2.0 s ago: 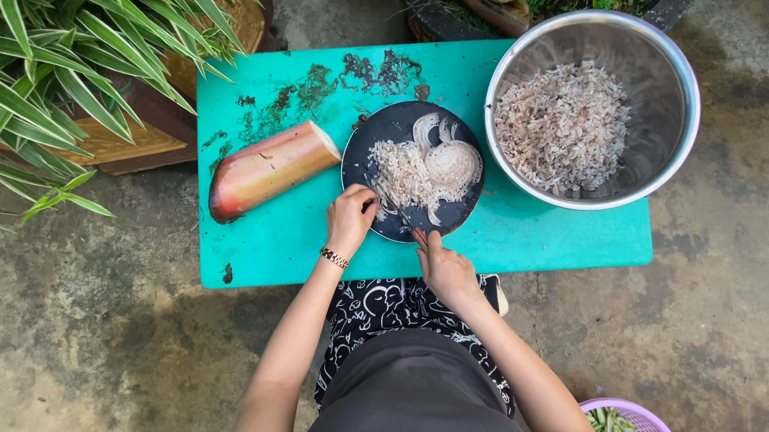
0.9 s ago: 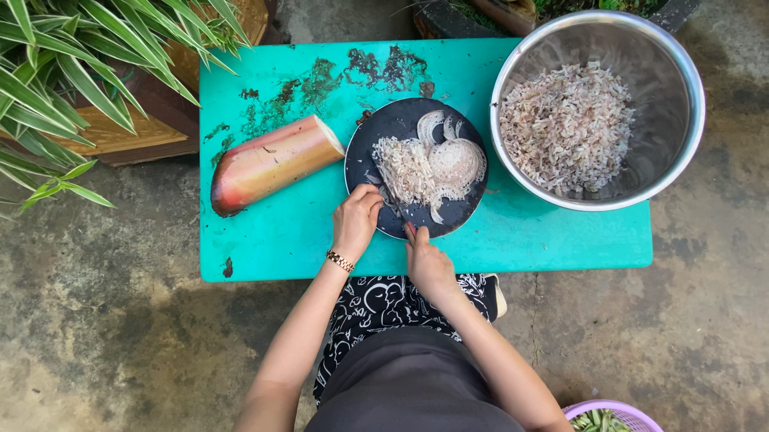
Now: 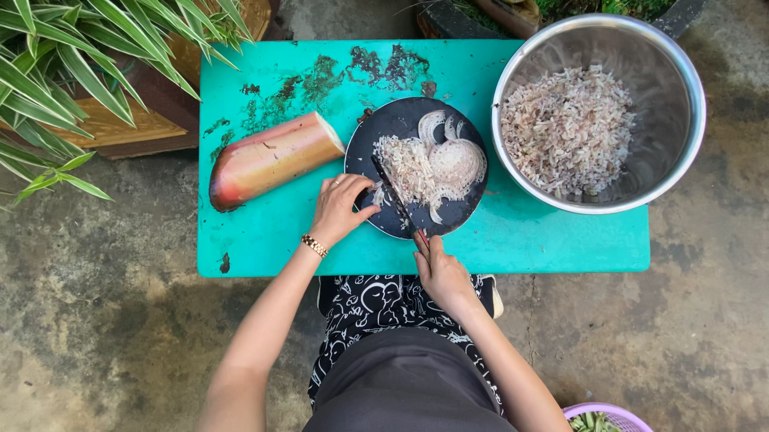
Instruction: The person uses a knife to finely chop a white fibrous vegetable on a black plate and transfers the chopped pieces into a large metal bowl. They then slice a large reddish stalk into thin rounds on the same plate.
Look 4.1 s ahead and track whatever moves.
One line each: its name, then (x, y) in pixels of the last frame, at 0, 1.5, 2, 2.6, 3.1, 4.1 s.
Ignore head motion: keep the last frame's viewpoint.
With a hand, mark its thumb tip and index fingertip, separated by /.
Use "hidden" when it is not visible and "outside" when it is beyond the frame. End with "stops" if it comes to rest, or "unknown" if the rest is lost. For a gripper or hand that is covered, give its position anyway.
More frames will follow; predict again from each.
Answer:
wooden-handled kitchen knife: (406, 218) (398, 222) (393, 218) (454, 210) (484, 214) (450, 217)
left hand: (377, 210)/(370, 186) (374, 196)/(373, 193) (369, 196)/(370, 194) (415, 158)/(414, 152) (450, 157)/(425, 103) (412, 193)/(404, 168)
right hand: (417, 255)/(432, 251) (407, 254)/(422, 242) (399, 246)/(412, 243) (453, 253)/(470, 252) (475, 259)/(490, 258) (447, 260)/(462, 261)

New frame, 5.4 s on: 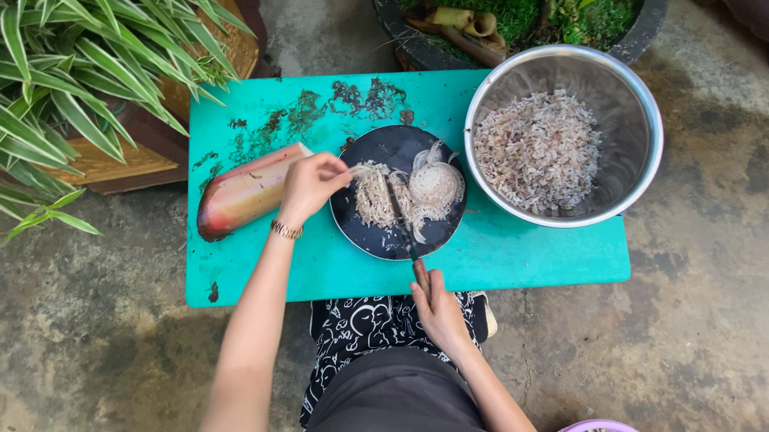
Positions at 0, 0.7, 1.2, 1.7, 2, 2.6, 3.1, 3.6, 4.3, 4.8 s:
wooden-handled kitchen knife: (408, 238) (396, 228) (397, 241) (390, 239) (395, 241) (393, 236) (397, 239) (392, 245) (399, 238) (408, 234)
left hand: (347, 178)/(341, 174) (359, 215)/(353, 212) (361, 219)/(362, 213) (360, 217)/(361, 216) (362, 219)/(361, 218) (362, 219)/(363, 216) (363, 219)/(364, 216) (361, 218)/(363, 214) (356, 211)/(356, 209) (393, 169)/(394, 164)
right hand: (413, 285)/(425, 281) (408, 268)/(422, 264) (408, 279)/(421, 275) (401, 271)/(412, 258) (409, 274)/(420, 264) (403, 267)/(415, 261) (409, 275)/(422, 270) (407, 282)/(419, 277) (409, 276)/(419, 266) (407, 274)/(416, 253)

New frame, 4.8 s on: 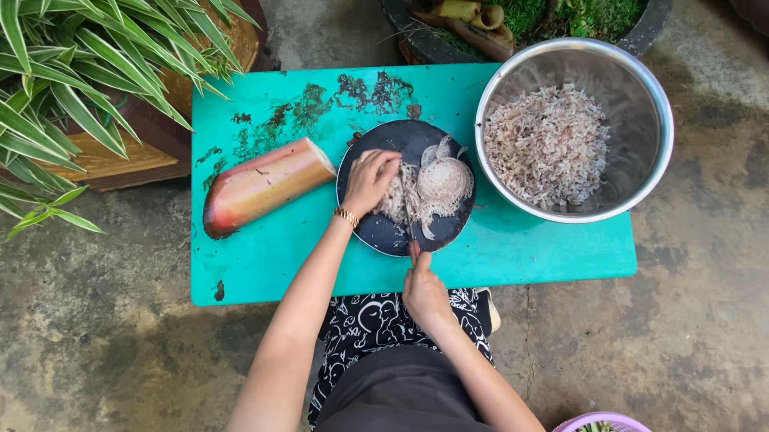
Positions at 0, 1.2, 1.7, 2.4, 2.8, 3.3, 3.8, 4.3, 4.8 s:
wooden-handled kitchen knife: (411, 230) (403, 235) (504, 194) (595, 185) (600, 185) (596, 209) (599, 181) (600, 203) (567, 220)
pile of chopped white vegetable: (393, 194) (384, 189) (517, 107) hidden hidden hidden hidden hidden hidden
left hand: (396, 165)/(396, 160) (388, 183)/(382, 170) (522, 111)/(519, 88) (568, 131)/(571, 88) (589, 211)/(612, 192) (570, 123)/(579, 89) (545, 194)/(614, 195) (520, 142)/(575, 100) (509, 141)/(539, 80)
right hand: (410, 271)/(419, 250) (398, 273)/(405, 255) (484, 229)/(497, 205) (578, 217)/(573, 217) (587, 223)/(573, 219) (587, 247)/(594, 246) (584, 235)/(611, 227) (586, 257)/(614, 247) (550, 283)/(567, 260)

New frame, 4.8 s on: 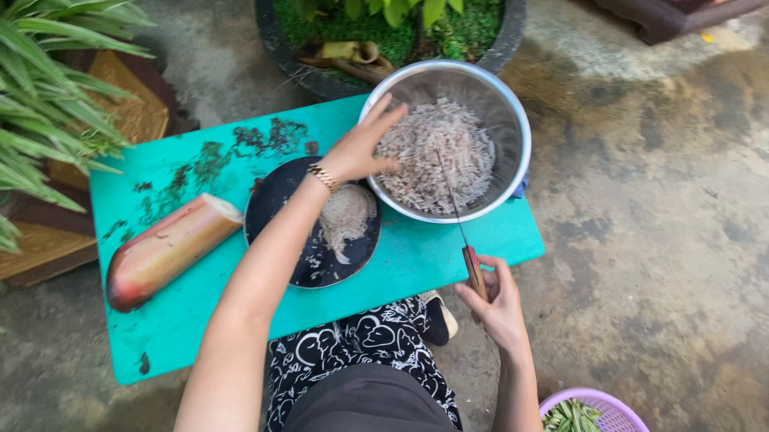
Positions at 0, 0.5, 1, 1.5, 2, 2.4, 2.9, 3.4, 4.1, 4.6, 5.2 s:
wooden-handled kitchen knife: (460, 227) (408, 273) (406, 278) (396, 276) (387, 285) (354, 278) (328, 276) (355, 259) (341, 248) stops
stack of round white vegetable slices: (346, 212) (346, 212) (341, 218) (341, 219) (279, 211) (258, 235) (279, 229) (290, 234) (295, 233) (303, 230) (306, 231)
left hand: (394, 168)/(399, 111) (350, 235)/(351, 168) (347, 242)/(345, 195) (342, 234)/(345, 200) (306, 227)/(275, 191) (290, 239)/(251, 228) (306, 239)/(273, 215) (314, 247)/(291, 203) (301, 232)/(298, 229) (307, 233)/(304, 226) (309, 235)/(308, 226)
right hand: (459, 290)/(472, 264) (419, 326)/(424, 300) (413, 328)/(418, 304) (404, 329)/(409, 307) (401, 332)/(400, 318) (347, 323)/(357, 306) (329, 318)/(335, 291) (367, 296)/(373, 275) (351, 282)/(357, 265) (356, 282)/(365, 276) (356, 281)/(367, 276)

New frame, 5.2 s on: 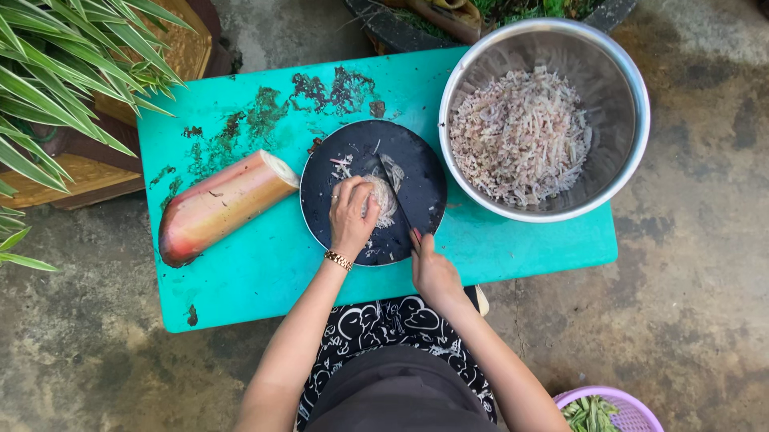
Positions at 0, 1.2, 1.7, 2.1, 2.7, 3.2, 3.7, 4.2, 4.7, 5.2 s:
wooden-handled kitchen knife: (406, 218) (407, 218) (404, 230) (404, 229) (400, 229) (397, 224) (395, 219) (392, 230) stops
left hand: (372, 199)/(372, 188) (376, 199)/(375, 189) (374, 201)/(375, 189) (373, 200)/(371, 188) (369, 199)/(366, 189) (365, 199)/(362, 190) (363, 200)/(361, 191) (364, 201)/(360, 192) (363, 200)/(358, 194) (354, 201)/(352, 197)
right hand: (413, 253)/(425, 249) (421, 255)/(434, 249) (417, 267)/(429, 262) (417, 268)/(432, 264) (417, 267)/(430, 261) (412, 259)/(425, 253) (409, 255)/(421, 248) (402, 259)/(412, 252) (400, 262)/(412, 252) (403, 266)/(417, 260)

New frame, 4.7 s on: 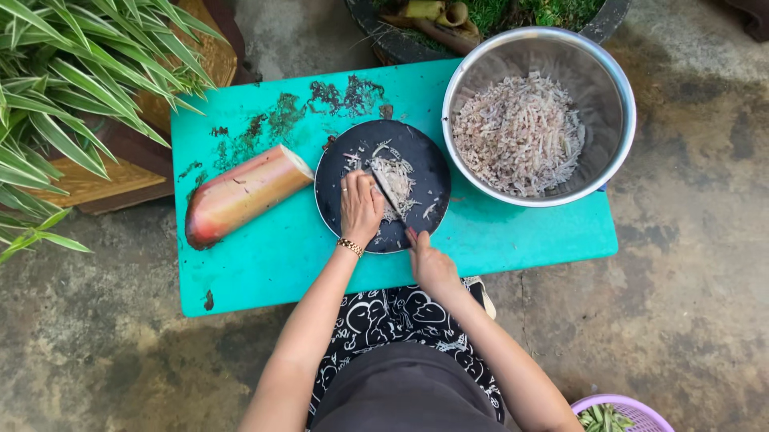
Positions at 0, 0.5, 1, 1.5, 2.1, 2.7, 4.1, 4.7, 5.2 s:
wooden-handled kitchen knife: (401, 218) (401, 213) (392, 211) (395, 220) (394, 219) (397, 222) (389, 220) (411, 203) (432, 203)
left hand: (375, 188)/(371, 183) (367, 187)/(366, 184) (370, 190)/(368, 185) (369, 191)/(367, 186) (369, 193)/(366, 187) (366, 192)/(363, 184) (365, 191)/(362, 187) (382, 188)/(378, 187) (407, 220)/(407, 213)
right hand: (409, 250)/(420, 240) (412, 249)/(425, 244) (401, 241)/(412, 239) (408, 252)/(417, 246) (407, 251)/(417, 247) (413, 258)/(425, 252) (397, 246)/(410, 243) (422, 239)/(438, 232) (442, 244)/(459, 239)

